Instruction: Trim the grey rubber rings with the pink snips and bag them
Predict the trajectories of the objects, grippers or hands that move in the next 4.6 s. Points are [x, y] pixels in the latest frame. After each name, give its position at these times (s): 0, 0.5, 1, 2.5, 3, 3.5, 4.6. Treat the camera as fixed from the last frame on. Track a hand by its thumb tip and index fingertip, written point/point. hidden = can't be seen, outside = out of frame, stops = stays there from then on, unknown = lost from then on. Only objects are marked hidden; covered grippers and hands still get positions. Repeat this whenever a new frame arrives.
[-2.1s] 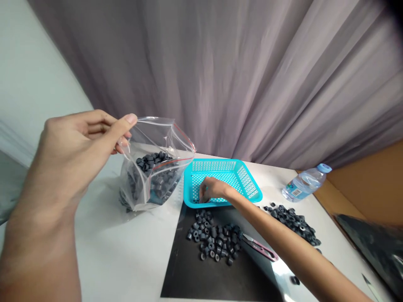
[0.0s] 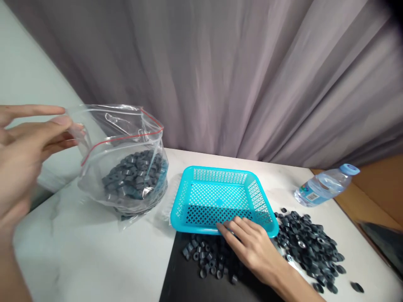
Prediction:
clear zip bag of rings: hidden hidden hidden hidden [236, 170] hidden [244, 176]
turquoise plastic basket: [222, 202] [229, 177] [223, 181] [220, 177] [221, 177] [221, 176] [247, 202]
right hand: [229, 234]/[216, 227] [232, 212]/[223, 208] [227, 200]/[223, 199] [255, 175]/[254, 170] [252, 176]/[254, 173] [253, 171]/[256, 167] [257, 248]/[248, 238]

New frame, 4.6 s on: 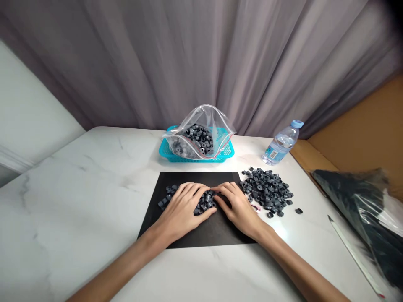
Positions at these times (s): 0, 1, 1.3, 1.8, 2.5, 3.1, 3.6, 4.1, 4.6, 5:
pink snips: [253, 206] [253, 206] [253, 206] [253, 206] [253, 206] [253, 206] [253, 206] [253, 206] [247, 205] [243, 204]
grey rubber ring: hidden [212, 200] [214, 201] [219, 200] [220, 201] [224, 197] [220, 196] [213, 215] [211, 217] [210, 218]
left hand: [213, 209]/[211, 193] [205, 204]/[206, 200] [206, 203]/[205, 196] [208, 202]/[207, 195] [207, 201]/[210, 200] [209, 205]/[210, 204] [202, 138]/[208, 126] [208, 223]/[219, 212] [206, 227]/[214, 216] [208, 226]/[215, 214]
right hand: [217, 197]/[210, 192] [218, 205]/[215, 201] [218, 207]/[215, 200] [222, 206]/[221, 195] [221, 209]/[218, 198] [225, 199]/[221, 206] [223, 199]/[218, 205] [214, 219]/[210, 219] [215, 216]/[215, 226] [221, 211]/[222, 218]

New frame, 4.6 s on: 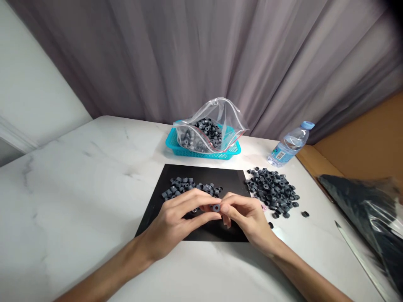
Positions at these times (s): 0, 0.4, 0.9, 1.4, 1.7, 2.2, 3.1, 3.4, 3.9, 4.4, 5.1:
pink snips: [242, 199] [243, 199] [244, 199] [249, 189] [242, 202] [237, 204] [239, 205] [238, 205] [239, 207] [240, 208] [256, 192]
grey rubber ring: [217, 208] [217, 208] [219, 204] [217, 200] [216, 200] [217, 201] [220, 204] [220, 204] [221, 205] stops
left hand: [212, 217]/[221, 206] [213, 217]/[222, 204] [219, 208]/[226, 199] [215, 200]/[221, 197] [214, 199]/[221, 193] [215, 199]/[222, 195] [221, 206]/[227, 197] [221, 204]/[227, 196] [219, 206]/[225, 200] [222, 208]/[227, 206] [222, 207]/[226, 202]
right hand: [222, 207]/[220, 217] [227, 203]/[227, 211] [246, 199]/[248, 203] [254, 188]/[247, 192] [241, 207]/[232, 187] [240, 207]/[232, 189] [241, 208]/[234, 190] [241, 207]/[234, 189] [241, 209]/[237, 192] [242, 210]/[238, 194] [257, 195]/[253, 179]

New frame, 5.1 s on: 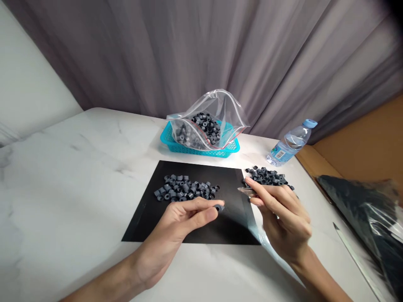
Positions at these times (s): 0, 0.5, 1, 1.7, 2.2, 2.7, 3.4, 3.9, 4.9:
pink snips: [255, 193] [237, 183] [238, 188] hidden hidden [247, 193] stops
grey rubber ring: hidden hidden hidden [217, 187] [220, 194] [220, 188] [222, 175] hidden hidden
grey rubber ring: hidden hidden hidden [222, 186] [235, 189] [226, 199] [227, 199] [221, 196] [210, 189]
grey rubber ring: hidden hidden hidden hidden [235, 198] [227, 207] [229, 207] [231, 206] [219, 207]
left hand: [217, 209]/[223, 203] [224, 139]/[233, 132] [216, 194]/[217, 189] [220, 190]/[222, 182] [222, 199]/[221, 191] [222, 192]/[223, 186] [219, 180]/[226, 172] [228, 189]/[239, 170] [208, 192]/[208, 191]
right hand: [256, 196]/[253, 180] [240, 186]/[234, 171] [236, 189]/[234, 183] [227, 188]/[225, 190] [240, 194]/[235, 197] [231, 201]/[227, 206] [231, 197]/[227, 205] [234, 198]/[230, 204] [221, 220]/[221, 204]

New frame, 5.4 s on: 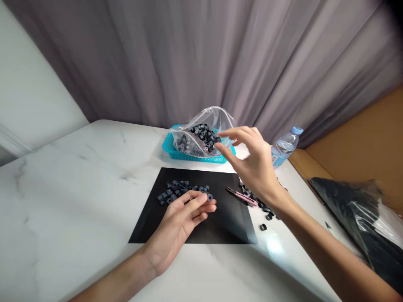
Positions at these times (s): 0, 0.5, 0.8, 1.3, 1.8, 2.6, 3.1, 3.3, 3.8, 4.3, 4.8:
pink snips: [242, 197] [240, 196] [241, 191] [235, 209] [238, 214] [237, 213] [237, 214] [238, 212] [236, 212] stops
grey rubber ring: [210, 197] [214, 203] [215, 203] [216, 205] [219, 210] [220, 212] [221, 213] [220, 210] stops
left hand: [206, 195]/[205, 197] [211, 199]/[215, 197] [210, 200]/[216, 198] [216, 207]/[221, 199] [216, 211]/[226, 202] [218, 213]/[229, 205] [219, 212]/[229, 210] [219, 208]/[226, 205] [214, 207]/[216, 204] [218, 206]/[220, 205] [218, 206]/[220, 208]
right hand: [220, 147]/[219, 140] [235, 201]/[233, 191] [242, 194]/[238, 193] [237, 216]/[229, 196] [243, 217]/[238, 201] [241, 216]/[236, 201] [242, 216]/[238, 201] [243, 215]/[238, 200] [240, 217]/[235, 200] stops

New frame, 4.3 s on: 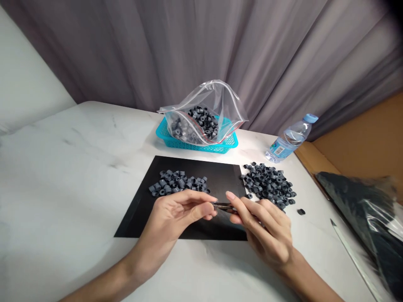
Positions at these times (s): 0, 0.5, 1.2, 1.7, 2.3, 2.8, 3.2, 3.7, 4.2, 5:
pink snips: [234, 210] [234, 210] [236, 213] [236, 213] [237, 212] [236, 213] [236, 211] [235, 212] [237, 213] [234, 189]
left hand: [214, 202]/[216, 200] [214, 203]/[216, 204] [210, 204]/[215, 205] [209, 204]/[216, 204] [210, 204]/[213, 202] [210, 204]/[214, 202] [210, 204]/[217, 204] [211, 204]/[216, 203] [210, 206]/[214, 205] [219, 158]/[226, 155]
right hand: [237, 213]/[234, 196] [236, 215]/[232, 196] [239, 214]/[234, 200] [238, 213]/[233, 201] [241, 215]/[238, 199] [238, 216]/[235, 199] [238, 216]/[234, 198] [237, 217]/[233, 197] [237, 218]/[236, 200] [233, 191]/[229, 179]

